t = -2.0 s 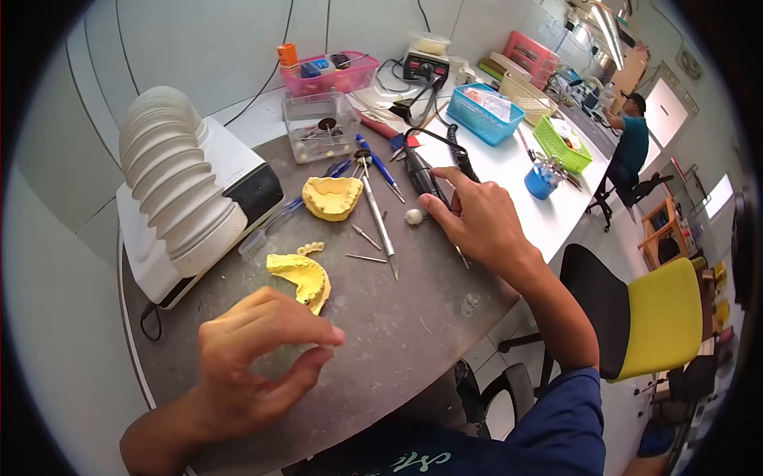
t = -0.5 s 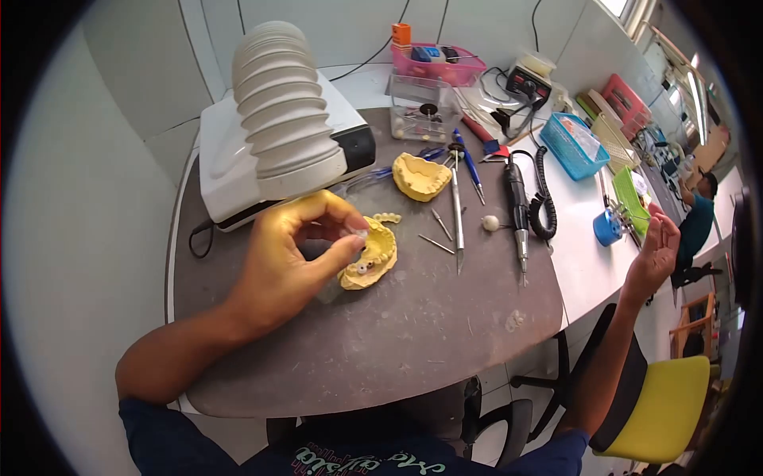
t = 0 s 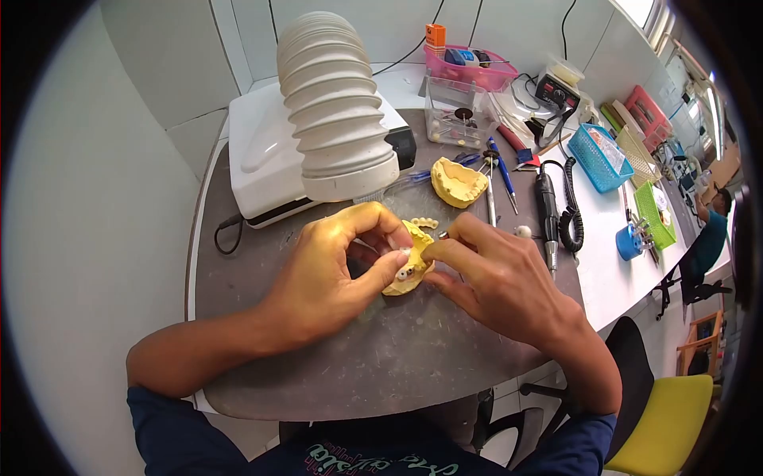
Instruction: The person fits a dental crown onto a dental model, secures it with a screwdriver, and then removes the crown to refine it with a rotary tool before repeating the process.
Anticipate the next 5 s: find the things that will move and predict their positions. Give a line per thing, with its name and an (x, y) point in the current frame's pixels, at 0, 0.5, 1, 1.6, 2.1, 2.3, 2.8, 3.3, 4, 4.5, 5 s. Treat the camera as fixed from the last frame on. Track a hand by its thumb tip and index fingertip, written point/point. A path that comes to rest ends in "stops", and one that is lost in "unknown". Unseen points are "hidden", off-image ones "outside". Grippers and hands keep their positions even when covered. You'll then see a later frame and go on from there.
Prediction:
yellow lower dental model with implants: (415, 262) (417, 270) (420, 272) stops
small white dental crown: (405, 252) (405, 262) (407, 297) stops
small metal screwdriver: (445, 236) (452, 269) (448, 279) (445, 275) (446, 274) (462, 263) (450, 298) (428, 302) (417, 300) (409, 298) (421, 298)
left hand: (404, 256)/(401, 245) (401, 268)/(399, 258) (394, 303)/(400, 285) (396, 304)/(396, 290) (401, 309)/(403, 284) (399, 310)/(400, 290) (404, 312)/(399, 294) (406, 313)/(399, 290) (405, 308)/(394, 289) stops
right hand: (438, 274)/(440, 254) (428, 304)/(436, 285) (429, 311)/(431, 289) (427, 309)/(433, 290) (427, 310)/(436, 291) (444, 294)/(437, 270) (440, 306)/(456, 278) (425, 307)/(425, 284) (407, 297)/(446, 274) (407, 309)/(433, 286) (414, 309)/(441, 287)

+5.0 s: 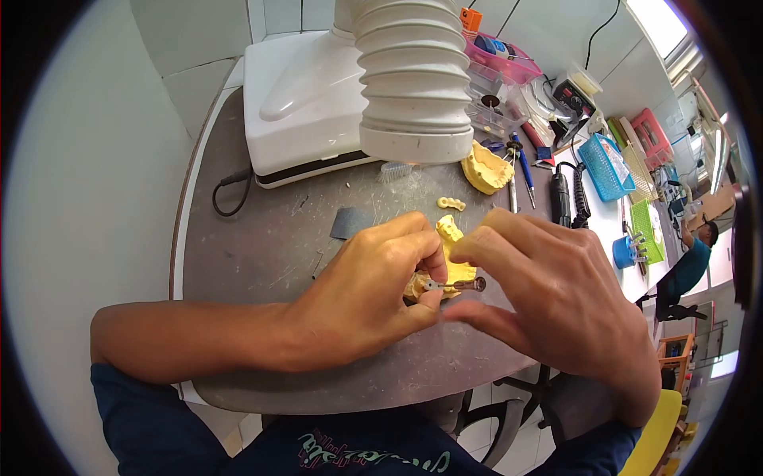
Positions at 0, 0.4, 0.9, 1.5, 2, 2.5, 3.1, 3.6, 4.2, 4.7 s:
small metal screwdriver: (465, 284) (467, 287) (450, 285) (466, 282) (465, 287) (454, 288) (450, 287) (450, 287) (445, 285) (451, 288)
right hand: (455, 295)/(488, 274) (479, 297)/(487, 279) (472, 293)/(488, 282) (462, 293)/(485, 271) (457, 298)/(475, 272) (472, 298)/(484, 283) (475, 300)/(482, 285) (482, 297)/(477, 283) (469, 293)/(476, 281) (474, 301)/(483, 284)

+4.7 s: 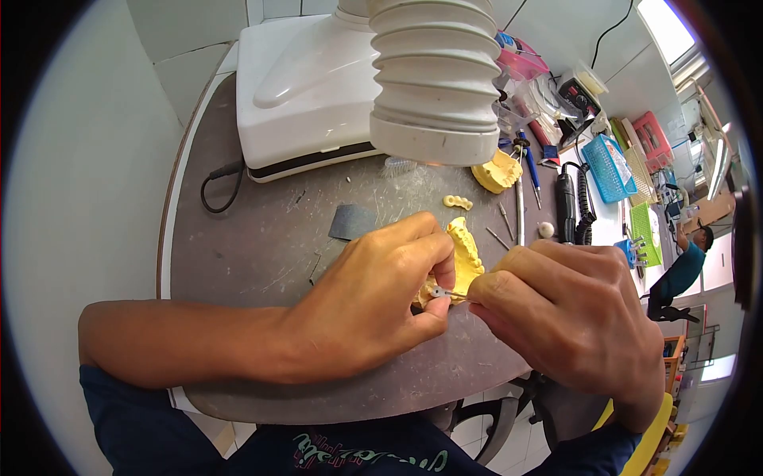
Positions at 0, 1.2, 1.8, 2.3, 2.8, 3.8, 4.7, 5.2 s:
small white dental crown: (442, 292) (443, 292) (443, 293) (452, 271) (447, 239) (455, 249) stops
small metal screwdriver: (461, 297) (452, 293) (473, 298) (493, 277) (478, 286) (464, 287) (479, 284) (486, 286)
left hand: (442, 307)/(432, 275) (442, 304)/(434, 278) (435, 302)/(433, 273) (446, 283)/(442, 262) (444, 243)/(440, 231) (449, 256)/(443, 241) stops
right hand: (484, 311)/(496, 294) (475, 305)/(474, 291) (481, 309)/(498, 289) (507, 286)/(511, 267) (494, 294)/(493, 276) (482, 293)/(487, 275) (465, 312)/(475, 272) (481, 299)/(503, 278)

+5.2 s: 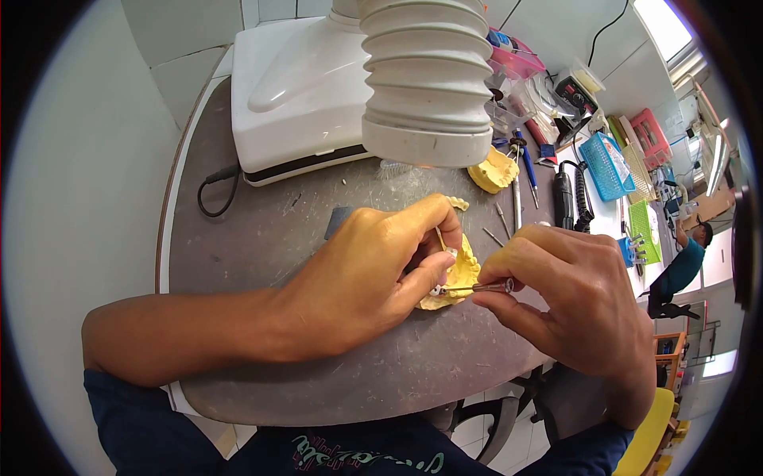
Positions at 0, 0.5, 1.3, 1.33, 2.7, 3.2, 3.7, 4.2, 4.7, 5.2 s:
yellow lower dental model with implants: (459, 276) (459, 277) (460, 276) (460, 276) (458, 275) (457, 285) (465, 241) (459, 235) (448, 277) (457, 273)
small white dental crown: (452, 252) (452, 253) (452, 254) (452, 254) (448, 246) hidden hidden hidden hidden (427, 183)
small metal screwdriver: (482, 287) (479, 291) (489, 294) (487, 293) (504, 296) (499, 308) (495, 319) stops
left hand: (449, 260)/(443, 241) (449, 260)/(443, 241) (449, 259)/(443, 242) (448, 259)/(443, 243) (444, 255)/(436, 238) (458, 259)/(454, 238) (447, 187)/(441, 189) (430, 164)/(417, 170) (441, 191)/(435, 191) (431, 186)/(427, 173)
right hand: (477, 300)/(499, 278) (480, 300)/(492, 281) (468, 304)/(496, 285) (468, 304)/(494, 284) (507, 299)/(519, 286) (467, 297)/(472, 271) (485, 233)/(481, 217) (465, 200)/(455, 221) (457, 302)/(468, 283) (431, 219)/(434, 210)

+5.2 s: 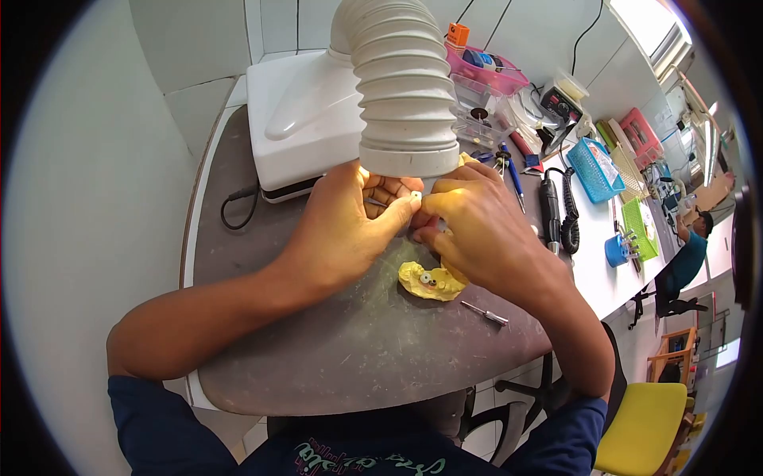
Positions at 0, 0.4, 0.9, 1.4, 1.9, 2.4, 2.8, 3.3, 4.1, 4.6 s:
small white dental crown: (416, 195) (425, 210) (441, 258) (432, 281) (431, 282) (433, 291) stops
small metal screwdriver: (486, 313) (486, 313) (486, 313) (486, 313) (486, 313) (485, 312) (483, 312) (482, 311) (460, 286) (454, 287)
left hand: (419, 197)/(416, 187) (423, 212)/(421, 196) (434, 262)/(432, 247) (425, 286)/(423, 273) (420, 291)/(423, 273) (428, 297)/(428, 279) stops
right hand: (422, 227)/(424, 219) (449, 212)/(457, 210) (503, 228)/(511, 227) (502, 238)/(509, 236) (497, 255)/(506, 252) (457, 298)/(458, 287) (448, 298)/(445, 286) (489, 315)/(495, 293) (485, 286)/(472, 276) (473, 297)/(468, 277)

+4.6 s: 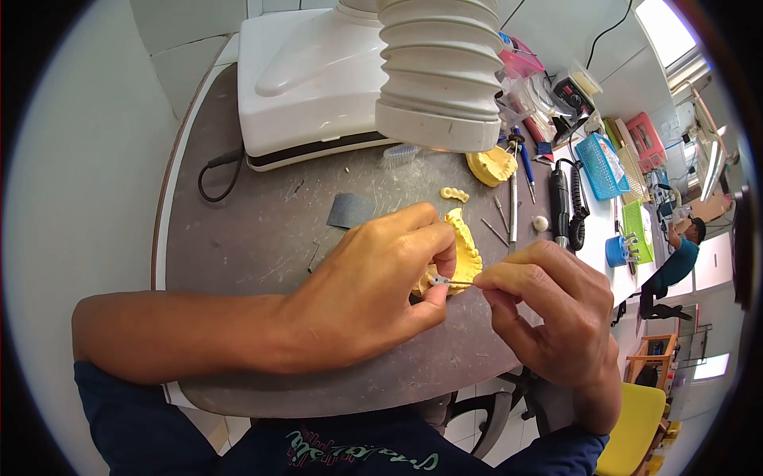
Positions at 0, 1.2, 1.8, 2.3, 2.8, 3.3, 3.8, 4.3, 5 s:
small metal screwdriver: (469, 283) (458, 280) (451, 276) (453, 274) (452, 274) (457, 274) (444, 272) (460, 272) (518, 279)
right hand: (488, 295)/(488, 274) (489, 296)/(489, 280) (466, 297)/(490, 275) (456, 293)/(495, 272) (467, 296)/(493, 270) (459, 292)/(507, 274) (473, 292)/(479, 275) (479, 292)/(500, 273) (520, 282)/(530, 271)

